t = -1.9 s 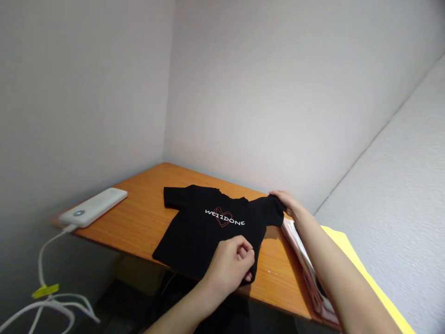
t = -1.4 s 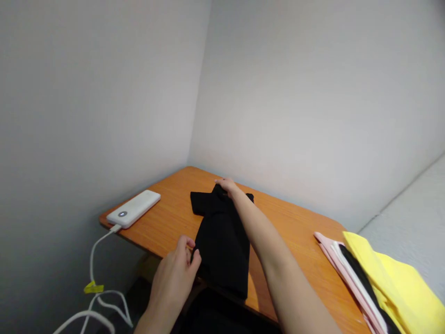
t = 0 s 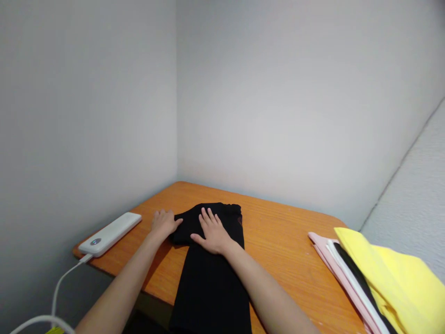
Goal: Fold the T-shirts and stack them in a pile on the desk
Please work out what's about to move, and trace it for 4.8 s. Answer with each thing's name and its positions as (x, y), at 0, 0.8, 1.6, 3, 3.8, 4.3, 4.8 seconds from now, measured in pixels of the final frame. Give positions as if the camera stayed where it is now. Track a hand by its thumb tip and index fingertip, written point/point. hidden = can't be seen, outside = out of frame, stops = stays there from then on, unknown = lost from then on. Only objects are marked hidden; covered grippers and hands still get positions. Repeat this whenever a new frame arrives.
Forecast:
black T-shirt with heart print: (212, 258) (220, 256) (218, 282) (227, 263) (244, 304) outside outside
left hand: (182, 218)/(175, 217) (214, 214)/(215, 214) (219, 245)/(220, 227) (218, 248)/(216, 229) (227, 283)/(223, 254) unknown
right hand: (192, 237)/(199, 216) (179, 301)/(195, 254) outside/(234, 312) (229, 276)/(238, 254) (272, 305)/(289, 294) outside outside

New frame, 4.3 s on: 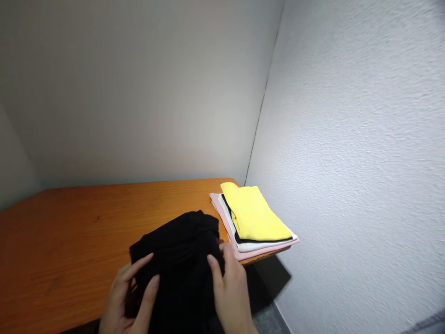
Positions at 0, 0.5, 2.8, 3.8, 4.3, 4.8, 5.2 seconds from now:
black T-shirt with heart print: (181, 269) (254, 208) (138, 173) outside stops
pink T-shirt: (236, 247) (236, 247) (150, 223) (77, 198) (66, 166) (96, 176) (129, 188)
white T-shirt: (245, 246) (245, 246) (174, 206) (78, 179) (66, 188) stops
yellow T-shirt: (254, 213) (254, 213) (145, 199) outside stops
black T-shirt: (243, 240) (243, 240) (161, 203) (43, 176) (40, 171) stops
right hand: (215, 256)/(214, 253) (267, 199)/(273, 195) (152, 166)/(162, 157) (32, 188)/(37, 206) (22, 155)/(34, 157) unknown

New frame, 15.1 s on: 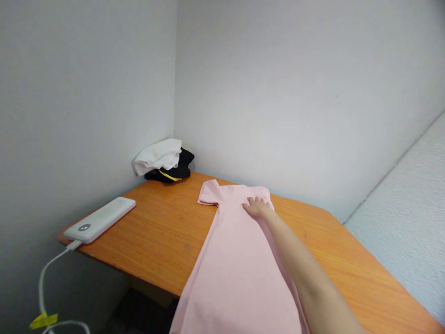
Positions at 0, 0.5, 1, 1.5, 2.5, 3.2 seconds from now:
pink T-shirt: (236, 264) (230, 247) (231, 245) (236, 244) (249, 279) (242, 289)
right hand: (242, 204)/(248, 198) (227, 204)/(236, 194) (228, 204)/(236, 194) (264, 188)/(253, 187) (303, 250)/(294, 241) outside

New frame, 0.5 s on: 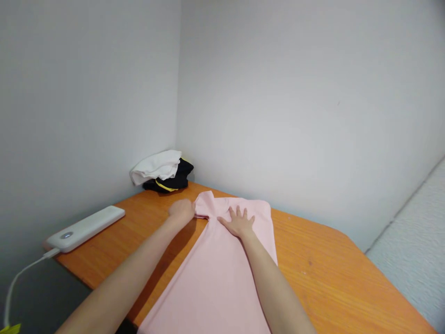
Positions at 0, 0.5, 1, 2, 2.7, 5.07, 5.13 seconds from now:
pink T-shirt: (219, 269) (222, 267) (226, 266) (222, 316) (218, 327) (236, 317) (236, 281)
left hand: (196, 204)/(190, 209) (203, 197)/(200, 200) (235, 230)/(238, 219) (138, 296)/(148, 295) outside (185, 219)/(215, 224) (192, 217)/(218, 219)
right hand: (219, 219)/(231, 208) (220, 219)/(232, 207) (261, 202)/(251, 200) (291, 284)/(282, 270) outside outside/(318, 324) (346, 286)/(303, 276)

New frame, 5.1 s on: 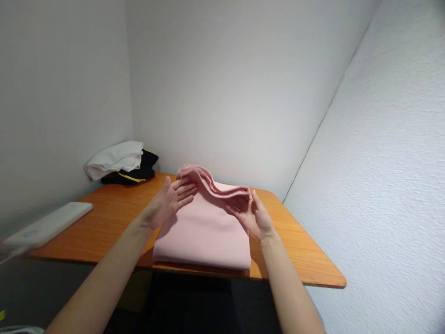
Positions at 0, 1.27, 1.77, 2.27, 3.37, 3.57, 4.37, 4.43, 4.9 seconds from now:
pink T-shirt: (205, 223) (293, 239) (298, 248) stops
white T-shirt: (115, 159) (115, 159) (115, 159) (115, 159) (150, 157) (183, 199) (189, 262) (188, 259) (193, 245)
left hand: (175, 185)/(191, 188) (306, 277)/(297, 254) (259, 255)/(258, 234) (125, 227)/(120, 218) (120, 225)/(119, 216) (100, 220)/(109, 215) (142, 195)/(147, 201) (148, 194)/(150, 198) (127, 203)/(126, 209)
right hand: (250, 199)/(236, 203) (340, 268)/(329, 260) unknown

